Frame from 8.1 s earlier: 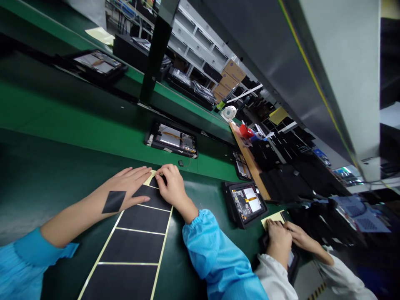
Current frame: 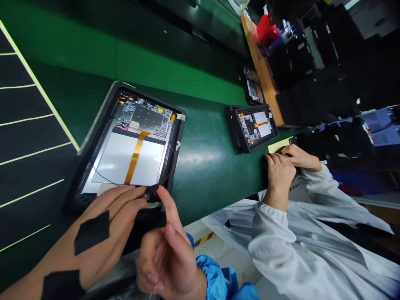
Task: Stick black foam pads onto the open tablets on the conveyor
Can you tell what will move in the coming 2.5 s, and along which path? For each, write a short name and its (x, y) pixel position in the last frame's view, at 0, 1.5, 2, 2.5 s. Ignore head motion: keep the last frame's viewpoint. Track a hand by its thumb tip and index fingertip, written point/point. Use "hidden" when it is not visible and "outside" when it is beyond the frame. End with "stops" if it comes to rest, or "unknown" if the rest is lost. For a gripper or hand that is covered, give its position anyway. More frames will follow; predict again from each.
large black foam pad: (62, 285) (76, 280) (41, 285) (68, 272)
small black foam pad: (92, 232) (104, 230) (75, 231) (86, 213)
left hand: (126, 217)/(146, 203) (128, 213)/(157, 194) (122, 214)/(148, 190) (136, 194)/(140, 190)
right hand: (171, 218)/(151, 186) (153, 228)/(157, 191) (135, 229)/(152, 189) (136, 232)/(152, 189)

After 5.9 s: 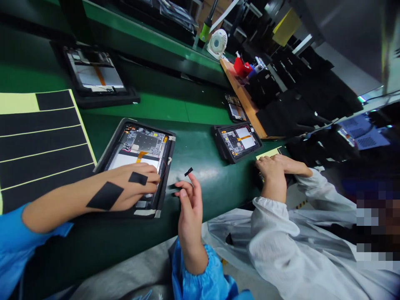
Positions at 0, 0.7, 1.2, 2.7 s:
large black foam pad: hidden (126, 178) (128, 167) (131, 167)
small black foam pad: hidden (153, 166) (153, 154) (153, 153)
narrow black foam strip: (189, 172) (176, 175) (157, 183) (158, 177)
right hand: (182, 188)/(187, 174) (180, 188)/(176, 179) (166, 188)/(159, 185) (160, 195)/(157, 182)

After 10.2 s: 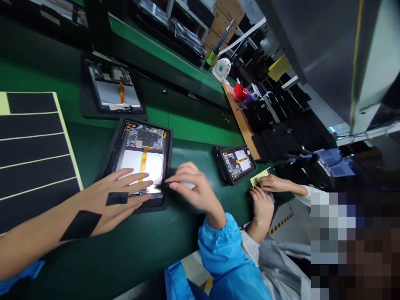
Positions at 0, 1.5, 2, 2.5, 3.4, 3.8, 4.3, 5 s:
large black foam pad: (81, 225) hidden hidden hidden (77, 235) (100, 234) (102, 230) (108, 224)
small black foam pad: (117, 198) (131, 214) (153, 194) (154, 184) (164, 182) (163, 183) (158, 185) (158, 188)
right hand: (167, 183)/(165, 185) (123, 215)/(125, 216) (155, 185)/(160, 188) (170, 199)/(160, 188) (186, 197)/(172, 184) (183, 200)/(168, 184) (177, 200)/(161, 182) (178, 202)/(161, 186)

